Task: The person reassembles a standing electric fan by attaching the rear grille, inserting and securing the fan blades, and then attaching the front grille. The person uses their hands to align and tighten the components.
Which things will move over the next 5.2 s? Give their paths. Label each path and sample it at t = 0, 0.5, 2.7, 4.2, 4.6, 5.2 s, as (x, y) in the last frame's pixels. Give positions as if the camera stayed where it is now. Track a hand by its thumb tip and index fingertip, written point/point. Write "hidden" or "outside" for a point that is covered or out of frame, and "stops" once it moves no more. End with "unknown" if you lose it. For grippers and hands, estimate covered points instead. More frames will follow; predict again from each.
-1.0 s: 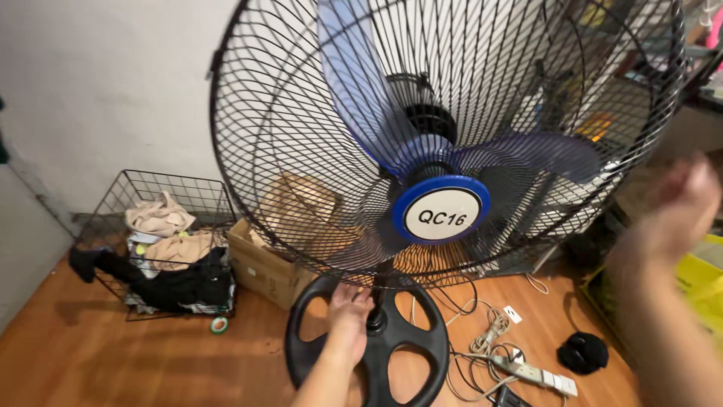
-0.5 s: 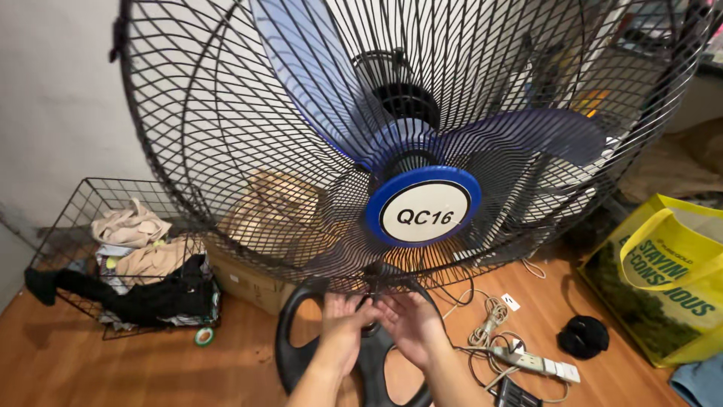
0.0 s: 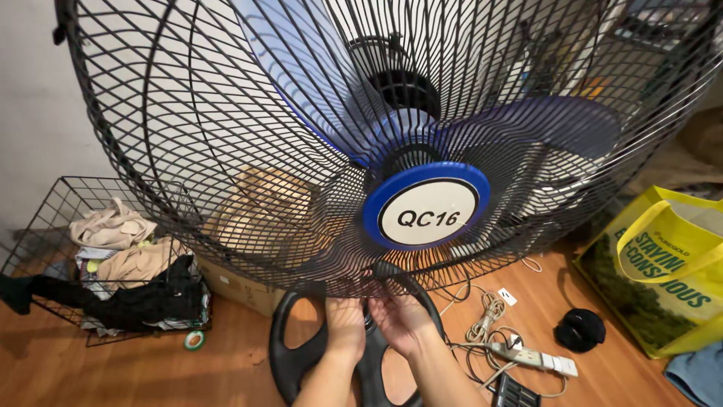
black wire front fan grille with QC16 badge: (426, 207) (407, 207) hidden (409, 216) (440, 223) (457, 248)
right hand: (391, 281)/(384, 282) (402, 287)/(393, 284) (519, 248)/(500, 248) (422, 281)/(403, 274) (446, 286)/(432, 286) (669, 216)/outside

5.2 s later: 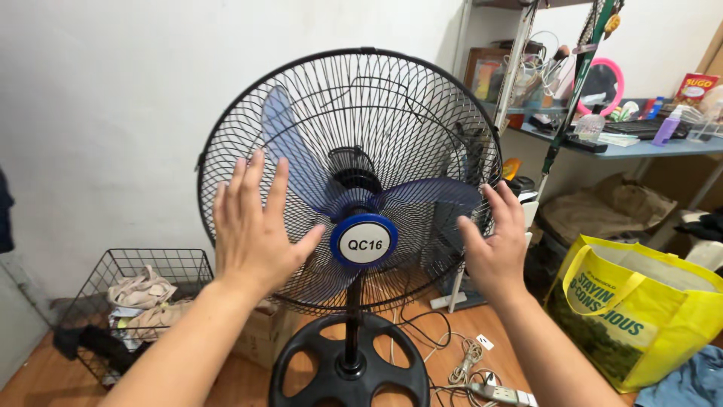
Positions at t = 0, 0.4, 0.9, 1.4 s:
left hand: (321, 228)/(281, 158) (321, 257)/(283, 186) (317, 260)/(285, 194) (319, 260)/(288, 190)
right hand: (463, 222)/(487, 187) (437, 245)/(460, 198) stops

